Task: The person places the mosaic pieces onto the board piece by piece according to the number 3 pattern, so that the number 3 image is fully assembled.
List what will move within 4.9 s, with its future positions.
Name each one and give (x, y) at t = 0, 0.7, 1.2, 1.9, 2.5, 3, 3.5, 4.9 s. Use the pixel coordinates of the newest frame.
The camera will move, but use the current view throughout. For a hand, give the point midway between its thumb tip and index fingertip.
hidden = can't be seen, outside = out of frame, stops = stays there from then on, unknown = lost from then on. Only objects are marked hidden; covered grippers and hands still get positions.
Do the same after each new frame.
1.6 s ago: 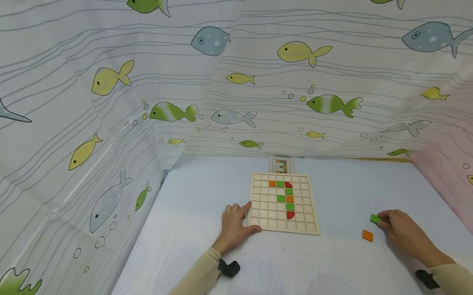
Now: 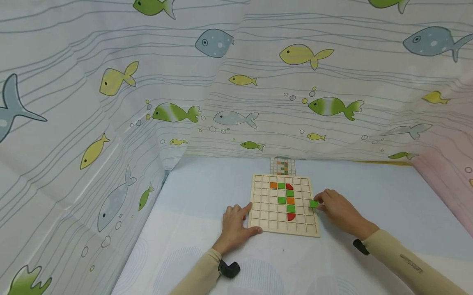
green square mosaic tile: (314, 204) (299, 207) (289, 209) (282, 215) stops
right hand: (314, 206) (297, 210) (289, 211) (280, 218) stops

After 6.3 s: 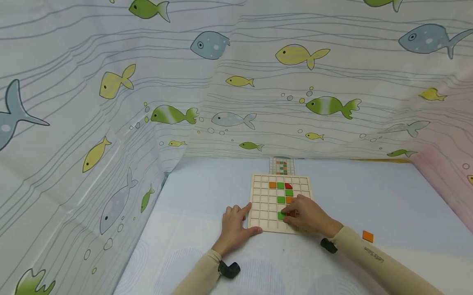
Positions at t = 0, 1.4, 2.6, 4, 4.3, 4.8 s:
orange square mosaic tile: (367, 236) (367, 236) (368, 237) (363, 228) (352, 221) (325, 207)
right hand: (280, 219) (354, 226) (368, 242) (365, 231) (356, 225) (328, 210)

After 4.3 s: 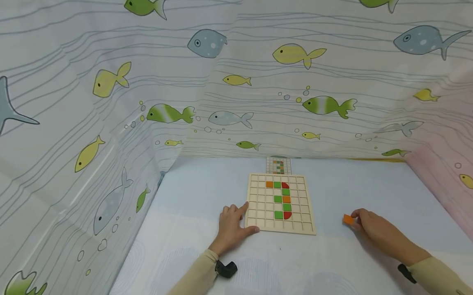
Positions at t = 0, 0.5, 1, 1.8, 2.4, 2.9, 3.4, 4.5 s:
orange square mosaic tile: (348, 220) (322, 205) (304, 200) (286, 204) (276, 211) (271, 214) stops
right hand: (351, 224) (324, 208) (305, 203) (285, 207) (276, 212) (271, 215) (269, 215) (267, 218)

